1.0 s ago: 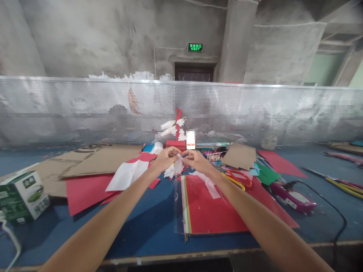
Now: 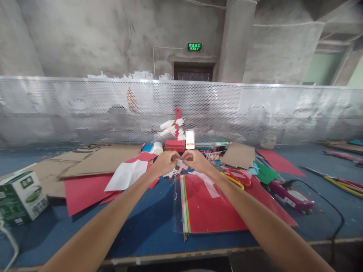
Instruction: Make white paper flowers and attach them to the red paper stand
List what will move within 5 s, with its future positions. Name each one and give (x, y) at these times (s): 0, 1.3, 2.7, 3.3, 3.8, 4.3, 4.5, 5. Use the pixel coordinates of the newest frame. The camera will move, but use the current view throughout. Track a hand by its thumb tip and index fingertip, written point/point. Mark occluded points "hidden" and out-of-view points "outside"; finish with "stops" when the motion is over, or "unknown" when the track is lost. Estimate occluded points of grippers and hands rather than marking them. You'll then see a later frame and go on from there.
left hand: (174, 162)/(181, 159) (179, 161)/(179, 162) (181, 157)/(181, 158) (180, 159)/(181, 159) (181, 160)/(180, 162) stops
right hand: (184, 163)/(183, 160) (181, 159)/(179, 159) (184, 155)/(185, 163) (184, 154)/(187, 162) (182, 159)/(183, 160) stops

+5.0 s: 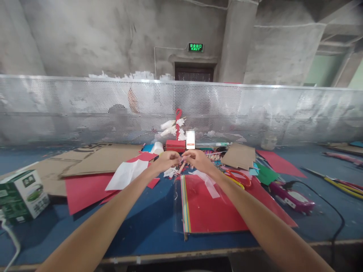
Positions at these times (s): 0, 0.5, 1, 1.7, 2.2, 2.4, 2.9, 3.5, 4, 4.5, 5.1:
small white tissue paper strip: (183, 157) (184, 158) (182, 158) (175, 162) (171, 167) hidden hidden hidden hidden hidden hidden
long white tissue paper strip: (209, 184) (209, 184) (209, 184) (209, 184) (209, 184) (205, 178) (199, 173) (186, 166) (182, 165) stops
left hand: (183, 160)/(180, 163) (183, 160)/(181, 162) (182, 160)/(179, 163) (177, 165)/(176, 167) (169, 169)/(167, 166) (174, 164)/(173, 162) (184, 165)/(184, 155) (177, 152)/(176, 146) (181, 153)/(179, 146) stops
right hand: (183, 157)/(183, 160) (186, 152)/(192, 165) (185, 157)/(185, 160) (186, 161)/(188, 164) (201, 175)/(197, 172) (200, 169)/(196, 169) (190, 165)/(191, 163) (189, 158)/(190, 159) (186, 155)/(187, 158) (185, 154)/(189, 158) (181, 160)/(183, 154)

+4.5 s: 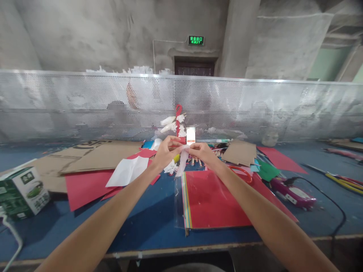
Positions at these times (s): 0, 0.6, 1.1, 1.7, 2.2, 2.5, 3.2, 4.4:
left hand: (182, 148)/(180, 141) (181, 147)/(177, 142) (175, 145)/(174, 141) stops
right hand: (186, 150)/(189, 154) (182, 157)/(184, 150) (179, 162)/(181, 160) (178, 158)/(180, 161) (177, 158)/(182, 160) (177, 164)/(179, 162) (177, 170)/(181, 163) (177, 162)/(179, 163)

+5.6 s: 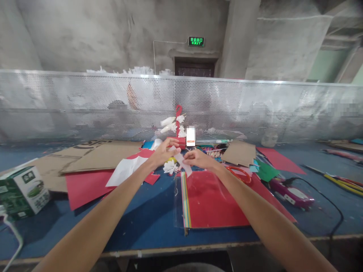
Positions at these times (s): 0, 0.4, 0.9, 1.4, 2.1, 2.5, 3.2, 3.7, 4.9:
long white tissue paper strip: (181, 161) (184, 170) (184, 169) (182, 164) (181, 162) (186, 158) (188, 155) (186, 156) (181, 159)
left hand: (180, 151)/(179, 144) (183, 169)/(184, 165) (180, 169)/(181, 170) (181, 165)/(180, 166) (181, 163)/(179, 166) (182, 166)/(183, 166) (183, 162)/(183, 162) (186, 159)/(189, 154) (181, 153)/(183, 152)
right hand: (183, 163)/(183, 163) (187, 171)/(185, 171) (185, 168)/(183, 168) (186, 173)/(179, 158) (184, 161)/(181, 162) (185, 159)/(184, 159) (186, 153)/(186, 155) (186, 152)/(186, 153) (182, 158)/(182, 159)

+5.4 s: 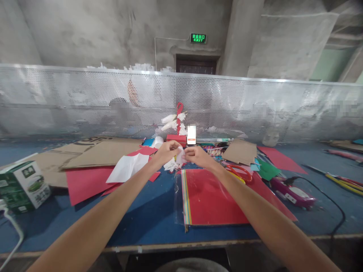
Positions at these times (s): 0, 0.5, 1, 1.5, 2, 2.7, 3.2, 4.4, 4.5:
left hand: (180, 150)/(181, 149) (180, 151)/(180, 150) (176, 158)/(182, 157) (179, 157)/(178, 160) (181, 160)/(178, 161) (183, 156)/(179, 160) stops
right hand: (181, 159)/(182, 158) (182, 157)/(184, 159) (186, 160)/(184, 161) (184, 159)/(183, 155) (182, 159)/(181, 159) (183, 155)/(182, 155) (183, 154)/(183, 155) stops

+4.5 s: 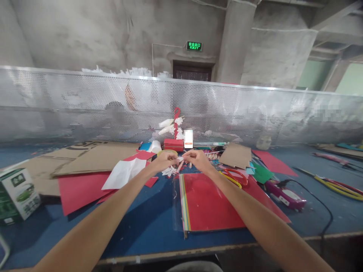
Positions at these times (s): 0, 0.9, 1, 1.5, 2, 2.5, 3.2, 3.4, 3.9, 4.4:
long white tissue paper strip: (181, 158) (179, 159) (179, 159) (180, 160) (180, 159) (182, 159) (180, 160) (179, 161) (171, 164) (170, 165)
left hand: (181, 161)/(178, 164) (181, 161)/(177, 165) (181, 161)/(177, 165) (182, 161)/(178, 165) (180, 161)/(176, 165) (182, 162)/(178, 165) (178, 162)/(175, 165) (179, 163)/(176, 166) (172, 166)/(170, 166) (168, 165)/(166, 162)
right hand: (183, 157)/(183, 159) (181, 161)/(180, 159) (181, 160)/(181, 161) (182, 160)/(182, 163) (183, 160)/(182, 158) (183, 155)/(188, 164) (184, 157)/(185, 162) (183, 158)/(186, 165) stops

